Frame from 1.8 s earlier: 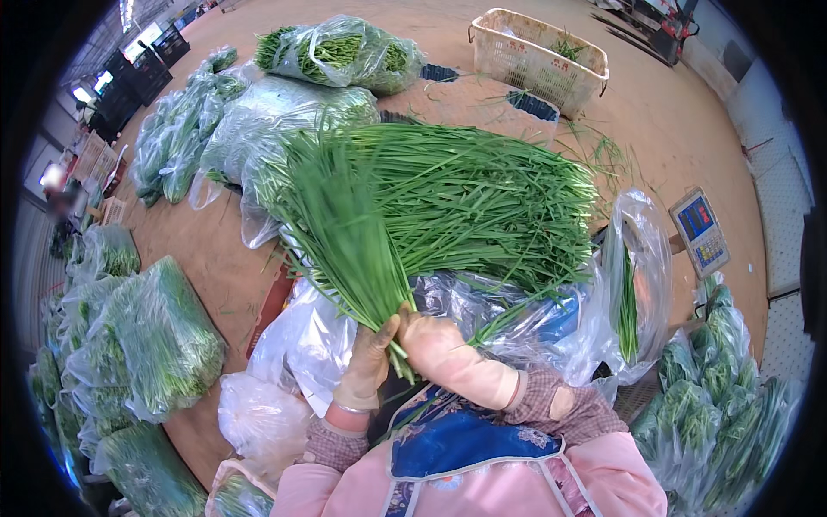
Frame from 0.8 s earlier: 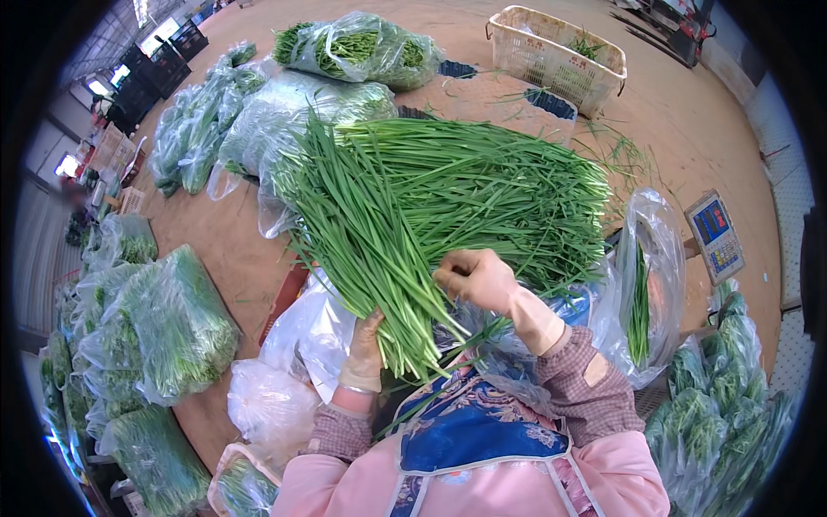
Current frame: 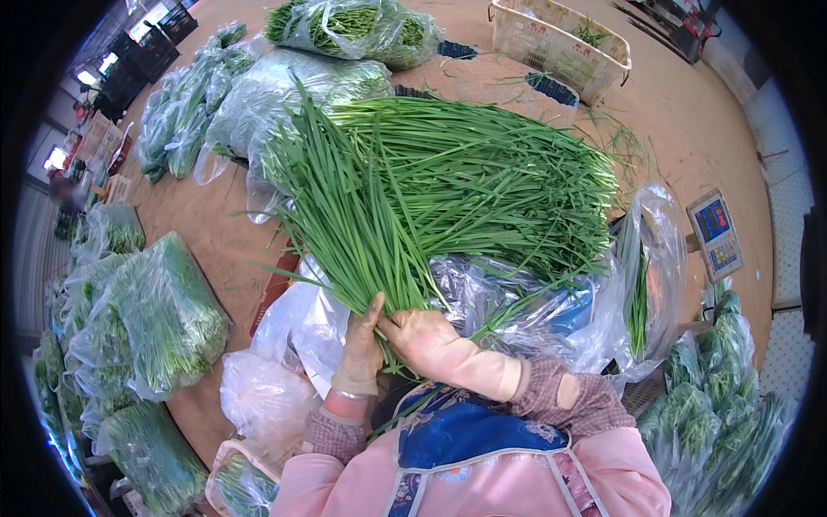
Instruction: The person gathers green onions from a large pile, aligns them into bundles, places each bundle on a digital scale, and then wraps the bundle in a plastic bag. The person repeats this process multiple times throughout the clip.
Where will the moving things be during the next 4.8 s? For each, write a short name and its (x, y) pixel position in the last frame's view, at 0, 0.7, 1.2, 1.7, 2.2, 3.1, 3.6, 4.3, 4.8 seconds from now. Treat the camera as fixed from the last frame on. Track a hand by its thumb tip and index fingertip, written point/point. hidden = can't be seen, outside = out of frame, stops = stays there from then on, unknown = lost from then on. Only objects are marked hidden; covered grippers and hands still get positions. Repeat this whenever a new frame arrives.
bunch of green onions: (358, 233) (350, 245) (352, 244) (350, 243) (345, 241) (637, 219) (768, 334) (631, 274) (640, 279)
left hand: (383, 300)/(383, 283) (371, 298)/(381, 285) (375, 298)/(381, 281) (368, 296)/(379, 284) (369, 297)/(390, 286) (583, 327)/(599, 251) (642, 238)/(664, 192) (657, 217)/(656, 199) (382, 284)/(343, 233)
right hand: (395, 338)/(390, 324) (411, 305)/(408, 292) (420, 320)/(427, 311) (430, 308)/(437, 304) (513, 214)/(487, 204) (602, 293)/(585, 251) (752, 333)/(753, 302) (626, 327)/(644, 317) (650, 275)/(666, 247)

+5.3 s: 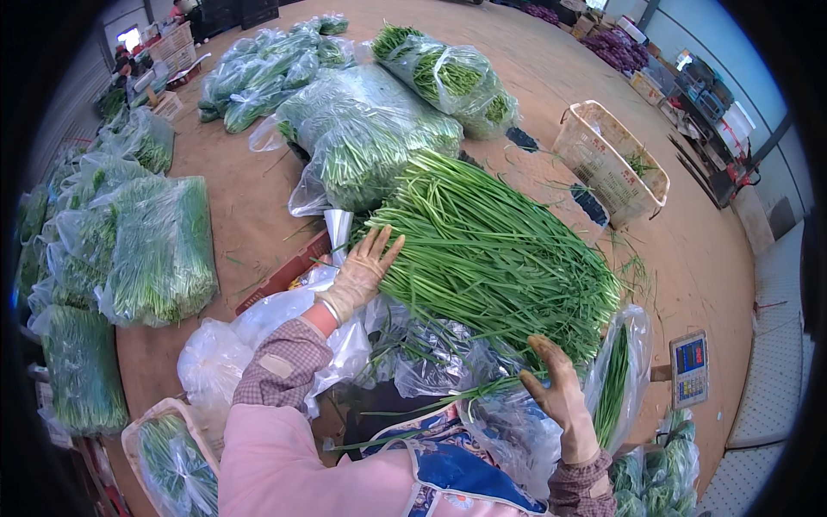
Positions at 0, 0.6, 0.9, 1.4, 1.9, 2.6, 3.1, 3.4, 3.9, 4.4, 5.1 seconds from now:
bunch of green onions: hidden (503, 314) (510, 335) (554, 360) (498, 288) (491, 283) (485, 280) (478, 270) (481, 263) (487, 281) (481, 284)
left hand: (373, 274)/(401, 239) (427, 331)/(437, 303) (442, 395)/(441, 365) (435, 264)/(448, 264) (486, 356)/(496, 348) (457, 340)/(474, 338) (473, 352)/(486, 340) (471, 349)/(483, 343) (475, 364)/(488, 346) (457, 348)/(477, 349) (466, 356)/(476, 344)
right hand: (525, 377)/(534, 341) (455, 360)/(411, 336) (462, 375)/(434, 363) (551, 429)/(488, 380) (498, 364)/(482, 368) (504, 355)/(499, 347) (492, 358)/(513, 332) (497, 360)/(513, 333) (479, 367)/(497, 331) (518, 366)/(523, 349) (504, 341)/(499, 330)

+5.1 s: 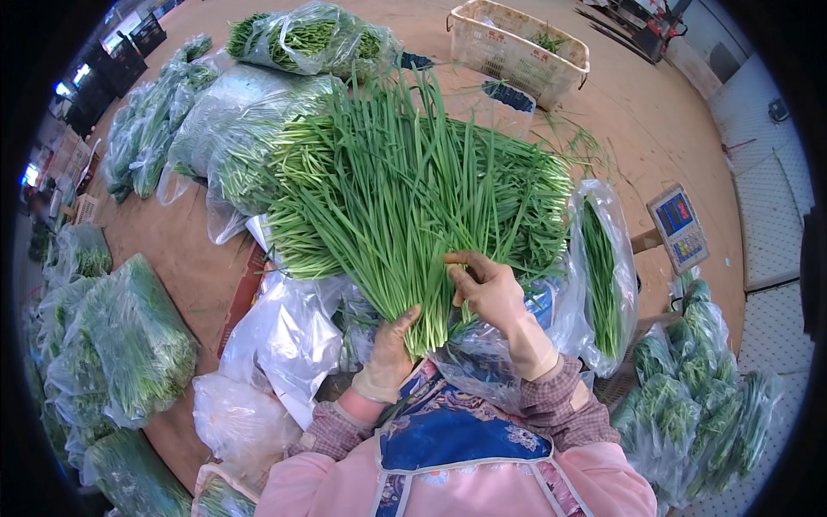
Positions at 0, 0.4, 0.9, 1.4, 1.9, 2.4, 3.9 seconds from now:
bunch of green onions: (401, 226) (399, 227) (404, 220) (403, 219) (402, 214) (403, 206) (393, 215)
left hand: (416, 307)/(426, 289) (401, 303)/(423, 294) (399, 305)/(419, 297) (399, 306)/(417, 297) (405, 305)/(419, 294) (407, 303)/(420, 290) (388, 293)/(408, 285)
right hand: (448, 276)/(441, 265) (445, 271)/(450, 271) (438, 258)/(446, 258) (448, 257)/(457, 251) (430, 250)/(446, 245) (421, 252)/(430, 247) (478, 272)/(490, 253)

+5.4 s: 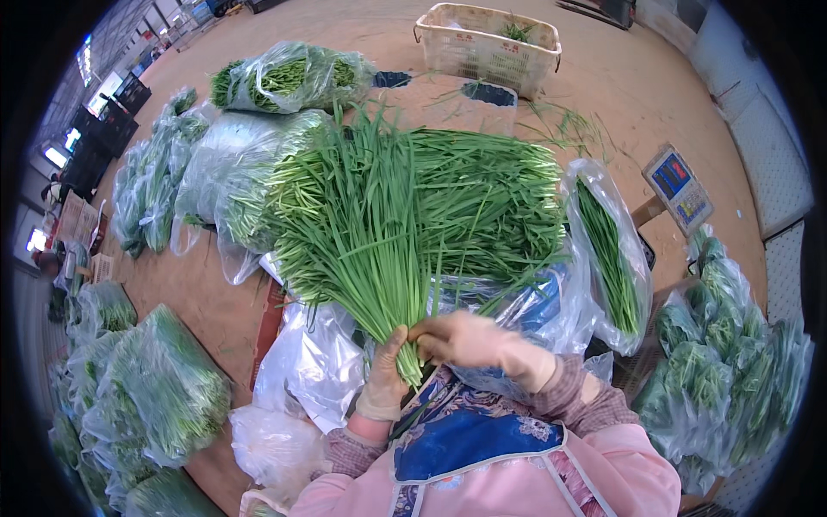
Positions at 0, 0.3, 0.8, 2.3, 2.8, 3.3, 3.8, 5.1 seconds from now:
bunch of green onions: (371, 243) (373, 243) (372, 242) (382, 247) (384, 247) (383, 252) (381, 242) (745, 281)
left hand: (401, 334)/(420, 320) (412, 332)/(413, 305) (406, 342)/(408, 325) (423, 335)/(417, 309) (426, 339)/(417, 318) (424, 339)/(414, 318) (424, 336)/(417, 310) (586, 214)/(587, 173)
right hand: (418, 335)/(420, 333) (398, 307)/(414, 297) (369, 342)/(356, 327) (411, 234)/(413, 228) (369, 219)/(368, 211) (362, 236)/(364, 227) (464, 275)/(462, 250) (707, 286)/(707, 259)

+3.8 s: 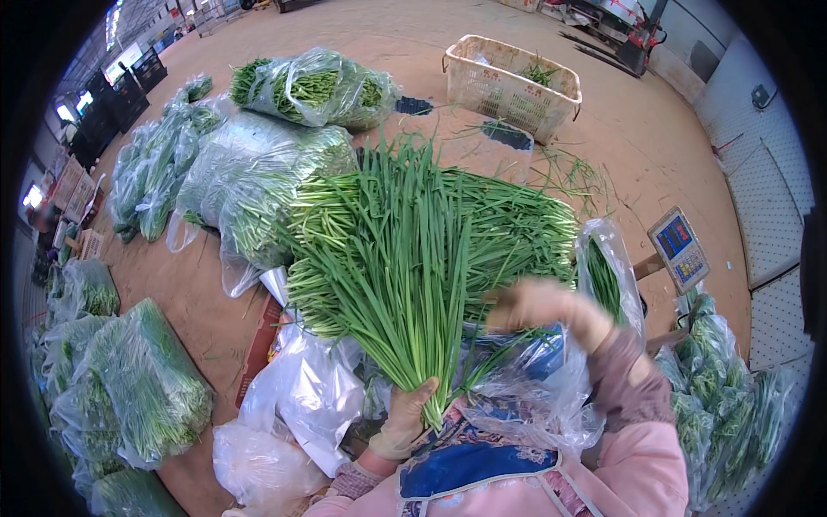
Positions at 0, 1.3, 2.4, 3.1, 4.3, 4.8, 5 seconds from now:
bunch of green onions: (403, 278) (736, 341) (601, 311) (618, 322) stops
bunch of green onions: hidden hidden hidden (423, 290) (436, 321) (505, 305) (621, 249)
left hand: (443, 380)/(436, 353) (599, 273)/(607, 235) (577, 291)/(583, 255) (298, 269)/(303, 269) (417, 347)/(410, 320) (405, 260)/(405, 231) (391, 272)/(384, 244)
right hand: (489, 325)/(484, 297) (702, 348)/(703, 323) (618, 342)/(629, 329) (578, 317)/(572, 289) (384, 357)/(364, 335) (543, 306)/(539, 288) (744, 208)/(727, 179)

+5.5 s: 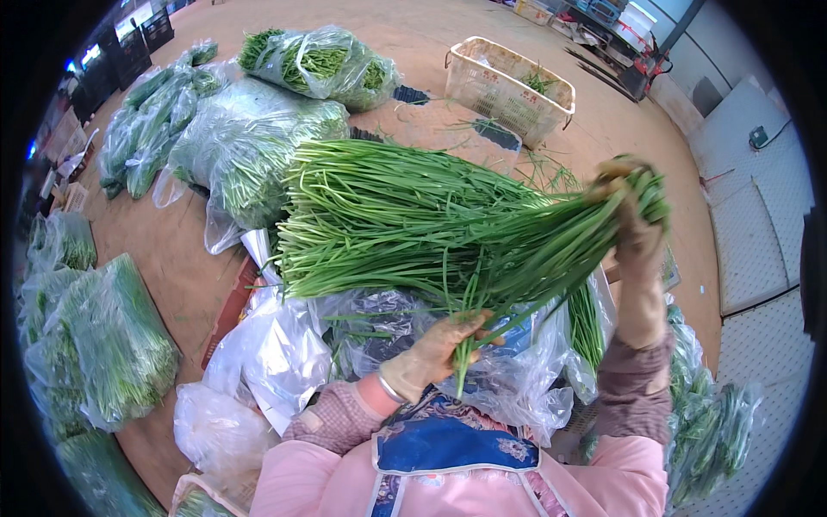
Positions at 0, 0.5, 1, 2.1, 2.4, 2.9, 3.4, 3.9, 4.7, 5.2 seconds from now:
bunch of green onions: (556, 246) (472, 185) (426, 252) (382, 244) (387, 245) (394, 248) stops
left hand: (472, 314)/(490, 315) (396, 280)/(429, 263) (427, 311)/(443, 299) (424, 313)/(415, 293) (409, 302)/(418, 286) (377, 300)/(381, 283) (383, 314)/(379, 296) (391, 312)/(377, 295) (382, 307)/(374, 291) (362, 301)/(362, 291)
right hand: (632, 178)/(621, 158) (439, 306)/(422, 293) (479, 320)/(488, 293) (443, 339)/(438, 336) (479, 270)/(470, 269) (435, 298)/(428, 285) (401, 326)/(411, 316) (525, 270)/(508, 260) (472, 306)/(464, 311) (422, 310)/(433, 308)

